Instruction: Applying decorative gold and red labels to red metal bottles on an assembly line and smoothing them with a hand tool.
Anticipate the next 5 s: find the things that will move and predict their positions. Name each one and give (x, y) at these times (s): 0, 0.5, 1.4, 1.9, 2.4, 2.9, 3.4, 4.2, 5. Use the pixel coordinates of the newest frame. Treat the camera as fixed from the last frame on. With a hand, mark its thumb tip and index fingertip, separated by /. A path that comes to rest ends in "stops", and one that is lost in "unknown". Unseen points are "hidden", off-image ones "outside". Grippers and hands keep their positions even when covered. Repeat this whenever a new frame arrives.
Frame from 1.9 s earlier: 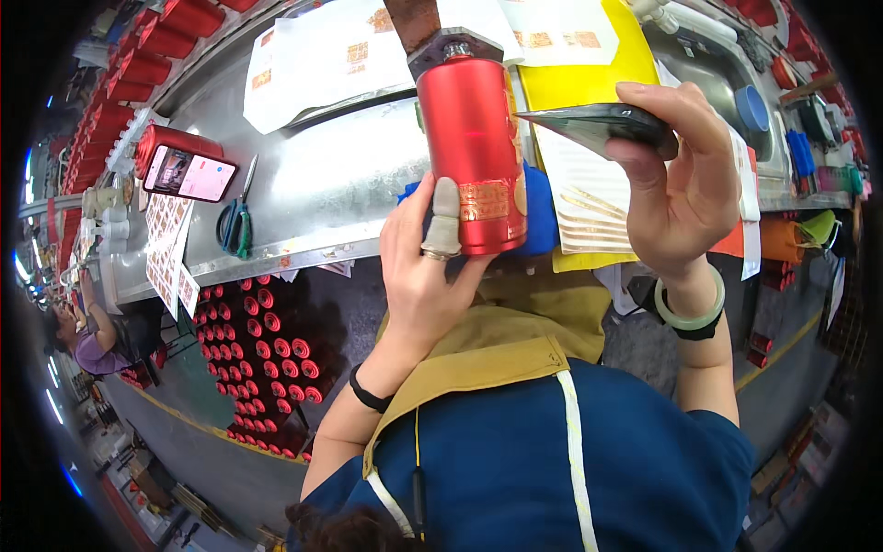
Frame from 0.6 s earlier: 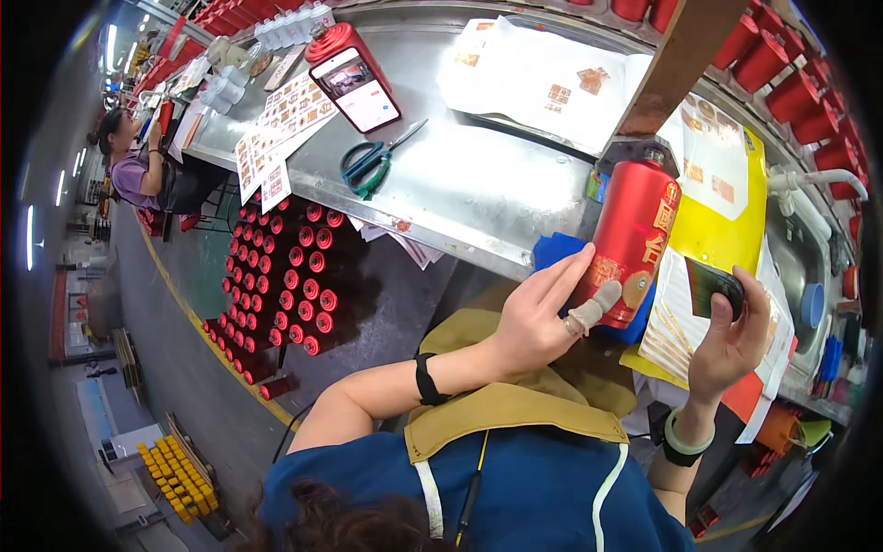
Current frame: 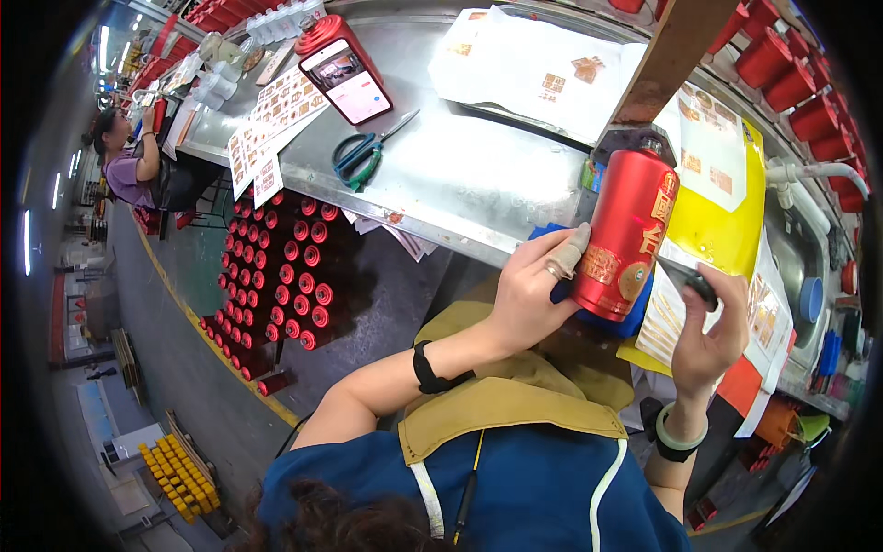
dark flat scraper tool: (693, 283) (643, 285) (623, 275) (645, 231) (650, 234) (655, 236) (709, 284) (635, 304) (690, 323)
left hand: (579, 292)/(588, 228) (569, 294)/(588, 231) (575, 292)/(588, 227) (577, 296)/(580, 222) (577, 292)/(582, 218) (563, 297)/(576, 223) (578, 308)/(604, 280) (585, 298)/(600, 212) (580, 311)/(605, 290)
right hand: (689, 287)/(702, 267) (651, 314)/(649, 291) (629, 297)/(629, 266) (652, 267)/(645, 252) (614, 316)/(607, 301) (658, 272)/(655, 259) (701, 285)/(726, 273) (654, 319)/(656, 302) (682, 324)/(696, 313)

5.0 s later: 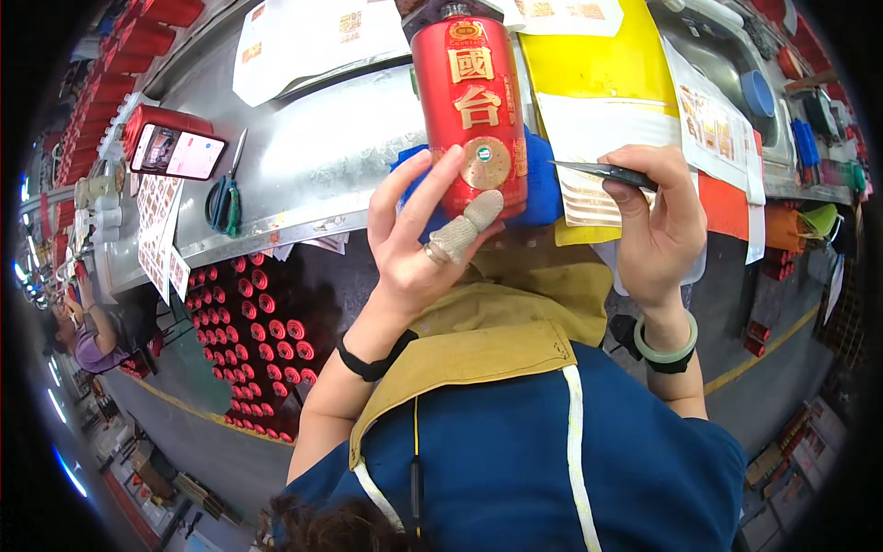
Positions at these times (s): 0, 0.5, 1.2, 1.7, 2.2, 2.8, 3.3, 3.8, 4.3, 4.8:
dark flat scraper tool: (610, 174) (516, 232) (592, 178) (532, 196) (523, 230) (572, 205) (568, 206) (580, 199) (589, 121) (568, 96)
left hand: (484, 223)/(485, 190) (471, 212)/(451, 188) (499, 200)/(506, 150) (455, 207)/(433, 148) (460, 186)/(437, 121) (449, 175)/(450, 130) (483, 198)/(449, 123) (507, 188)/(460, 120) (512, 216)/(443, 110) (480, 203)/(474, 137)
right hand: (602, 181)/(609, 160) (550, 246)/(531, 236) (591, 183)/(599, 163) (559, 210)/(546, 200) (551, 239)/(532, 234) (520, 209)/(536, 189) (517, 209)/(531, 190) (534, 197)/(543, 179) (601, 122)/(596, 77) (579, 119)/(569, 83)

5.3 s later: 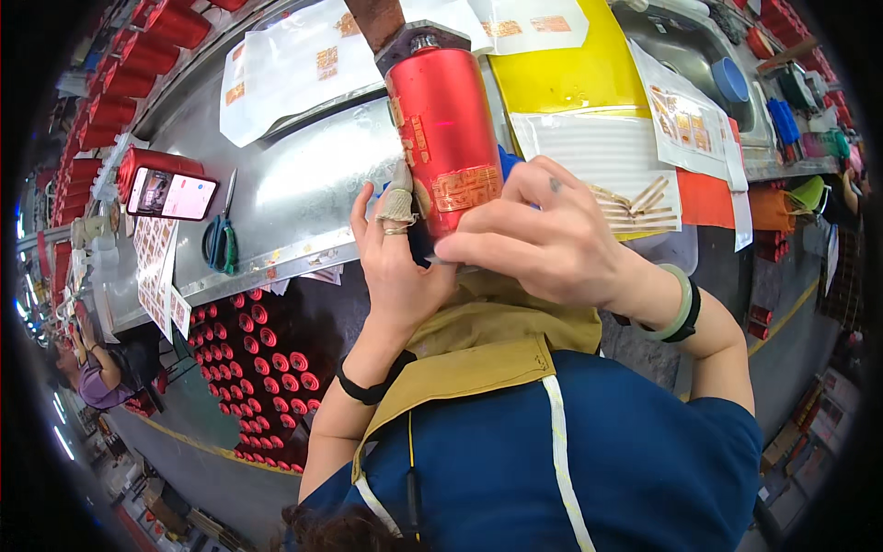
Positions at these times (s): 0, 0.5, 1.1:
dark flat scraper tool: (544, 124) (557, 134) (473, 169)
left hand: (457, 232)/(417, 184) (468, 233)/(434, 168) (445, 219)/(431, 163)
right hand: (492, 225)/(465, 221) (559, 148)/(549, 123) (497, 176)/(493, 172)

